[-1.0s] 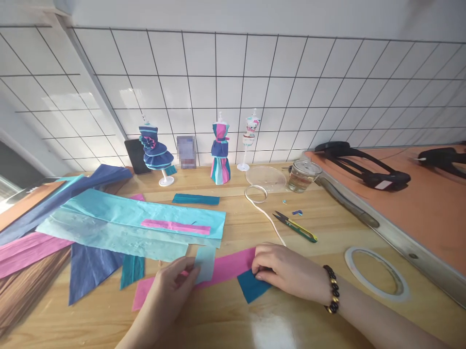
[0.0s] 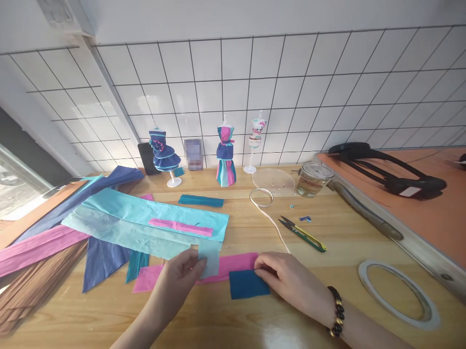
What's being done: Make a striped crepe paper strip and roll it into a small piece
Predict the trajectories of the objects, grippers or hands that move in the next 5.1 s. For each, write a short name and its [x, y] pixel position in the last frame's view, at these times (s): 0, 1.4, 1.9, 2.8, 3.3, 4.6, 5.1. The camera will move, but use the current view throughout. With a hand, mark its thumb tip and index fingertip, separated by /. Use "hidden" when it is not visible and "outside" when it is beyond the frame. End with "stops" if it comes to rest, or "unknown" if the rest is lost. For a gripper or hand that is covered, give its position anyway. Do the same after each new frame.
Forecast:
long pink crepe paper strip: [202, 279] [179, 275] [178, 273] [185, 271] [183, 273] stops
small light blue paper rectangle: [209, 259] [247, 250] [239, 268] [240, 265] [256, 243] [255, 236] [255, 236]
small dark teal paper rectangle: [249, 284] [242, 299] [242, 299] [242, 299] [242, 299] [242, 275] [244, 275]
left hand: [208, 259]/[209, 266] [221, 259]/[225, 260] [219, 252]/[223, 246] [227, 264]/[232, 255] [225, 261]/[231, 257] [223, 262]/[231, 264] [228, 268]/[233, 259]
right hand: [257, 270]/[261, 281] [261, 243]/[263, 247] [257, 260]/[260, 266] [263, 263]/[265, 272] [278, 246]/[282, 253] [253, 262]/[254, 267] [257, 258]/[255, 261]

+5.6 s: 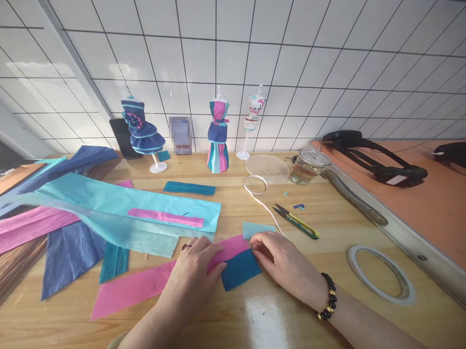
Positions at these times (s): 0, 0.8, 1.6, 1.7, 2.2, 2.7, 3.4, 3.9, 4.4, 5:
long pink crepe paper strip: [167, 275] [167, 275] [170, 273] [169, 273] [173, 258] [183, 255] stops
thin white tape roll with loose tail: [255, 185] [255, 185] [255, 185] [255, 185] [262, 201] [246, 227] [266, 218] [265, 229] [270, 215] [274, 222]
left hand: [221, 261]/[225, 252] [219, 261]/[225, 250] [219, 261]/[224, 256] [219, 261]/[224, 256] [230, 255]/[236, 248] [234, 254]/[239, 248] [214, 245]/[219, 251] [219, 261]/[212, 275] [221, 255]/[234, 264] [239, 270]/[245, 257]
right hand: [259, 250]/[255, 251] [255, 256]/[246, 260] [281, 222]/[275, 221] [282, 219]/[279, 220] [266, 241]/[263, 246] [255, 251]/[247, 244] [265, 236]/[260, 236] [270, 245]/[265, 245] [273, 236]/[262, 237] [266, 258]/[279, 208]

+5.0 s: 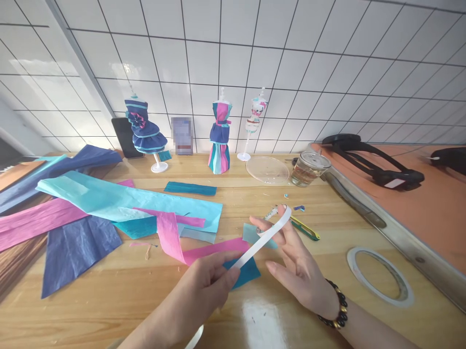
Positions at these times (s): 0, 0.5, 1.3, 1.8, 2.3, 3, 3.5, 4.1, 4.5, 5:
long pink crepe paper strip: [188, 257] [188, 257] [188, 257] [188, 257] [177, 264] [158, 283] stops
small dark teal paper rectangle: [246, 272] [246, 272] [246, 272] [246, 272] [243, 270] [203, 218] stops
thin white tape roll with loose tail: [276, 223] [282, 223] [281, 248] [292, 282] [295, 281] [287, 258] [324, 280] [362, 304] [369, 308] [306, 245]
left hand: [242, 269]/[246, 258] [234, 266]/[236, 254] [213, 281]/[218, 253] [223, 263]/[224, 266] [227, 275]/[228, 289] [205, 241]/[211, 228] [222, 259]/[224, 247] [208, 281]/[214, 284] [210, 274]/[218, 282] [221, 259]/[221, 274]
right hand: [268, 258]/[281, 209] [272, 246]/[268, 231] [263, 271]/[272, 277] [259, 304]/[270, 322] [265, 304]/[272, 320] [262, 275]/[262, 278] [272, 263]/[271, 276] [297, 273]/[300, 299] [299, 279]/[301, 308] [270, 249]/[265, 244]

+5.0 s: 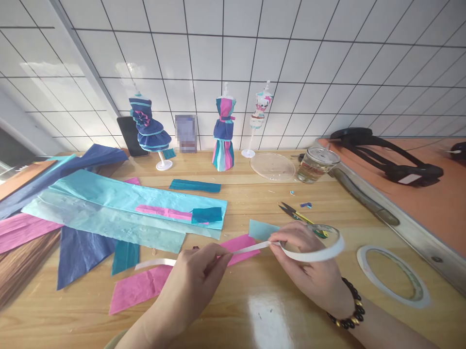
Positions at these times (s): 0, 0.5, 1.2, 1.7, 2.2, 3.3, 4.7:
long pink crepe paper strip: [167, 277] [167, 277] [167, 277] [202, 270] [179, 256] [217, 243] [188, 278]
thin white tape roll with loose tail: [313, 242] [282, 234] [283, 234] [286, 241] [300, 229] [319, 259] [280, 252]
left hand: [226, 255]/[227, 270] [225, 256]/[216, 274] [222, 262]/[206, 277] [207, 258]/[210, 262] [200, 222]/[190, 214] [210, 254]/[189, 219] [181, 293]/[166, 265]
right hand: [276, 246]/[271, 241] [266, 248]/[264, 255] [268, 249]/[262, 253] [276, 267]/[272, 269] [288, 250]/[286, 251] [357, 290]/[336, 274] [267, 280]/[265, 275]

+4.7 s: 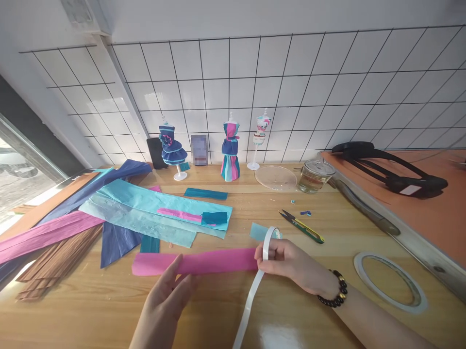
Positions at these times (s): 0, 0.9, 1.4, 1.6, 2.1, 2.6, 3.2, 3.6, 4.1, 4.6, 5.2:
long pink crepe paper strip: [198, 263] [201, 266] [201, 266] [201, 266] [201, 266] [159, 271] [154, 271] [154, 271] [154, 271] [154, 271] [129, 282]
small dark teal paper rectangle: [214, 218] [214, 218] [216, 217] [214, 214] [252, 262] [212, 277] [241, 241] [245, 255] [247, 250] [244, 254] [244, 254]
thin white tape roll with loose tail: [272, 244] [274, 235] [274, 233] [274, 233] [276, 231] [273, 231] [276, 229] [271, 230] [269, 231] [276, 227] [275, 229]
left hand: [192, 270]/[181, 254] [213, 257]/[215, 246] [205, 224]/[213, 227] [203, 218]/[210, 221] [237, 262]/[241, 270] [200, 278]/[212, 263] [225, 250]/[231, 262] [239, 265]/[241, 272] [243, 276]/[242, 273] [211, 248]/[207, 244] [189, 250]/[188, 250]
right hand: [259, 265]/[259, 263] [268, 256]/[267, 258] [267, 252]/[267, 255] [266, 250]/[266, 254] [270, 247]/[268, 251] [268, 248]/[268, 252] [268, 247]/[267, 250] [262, 249]/[263, 252] [261, 249]/[262, 254] [269, 240]/[268, 242] [268, 242]/[268, 245]

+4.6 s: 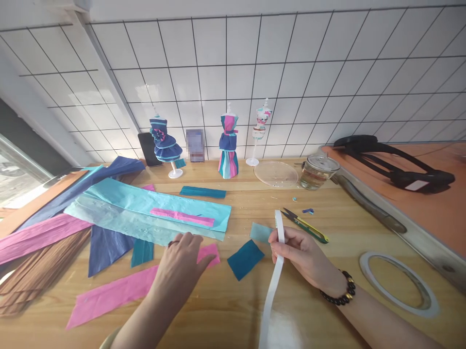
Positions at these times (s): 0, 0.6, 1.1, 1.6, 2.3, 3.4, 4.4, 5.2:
long pink crepe paper strip: [144, 283] [116, 298] [115, 279] stops
thin white tape roll with loose tail: [280, 230] [279, 232] [276, 233] [282, 238] [339, 311] [347, 310] [312, 308] [346, 302]
left hand: [209, 252]/[205, 248] [186, 255]/[184, 256] [216, 253]/[214, 248] [242, 259]/[242, 253] [227, 289]/[225, 284] [213, 294]/[219, 288] [214, 322]/[213, 335] [221, 302]/[231, 291]
right hand: [273, 244]/[271, 246] [272, 247]/[271, 250] [265, 254]/[265, 257] [269, 260]/[266, 262] [300, 287]/[277, 290] [299, 285]/[283, 288] unknown

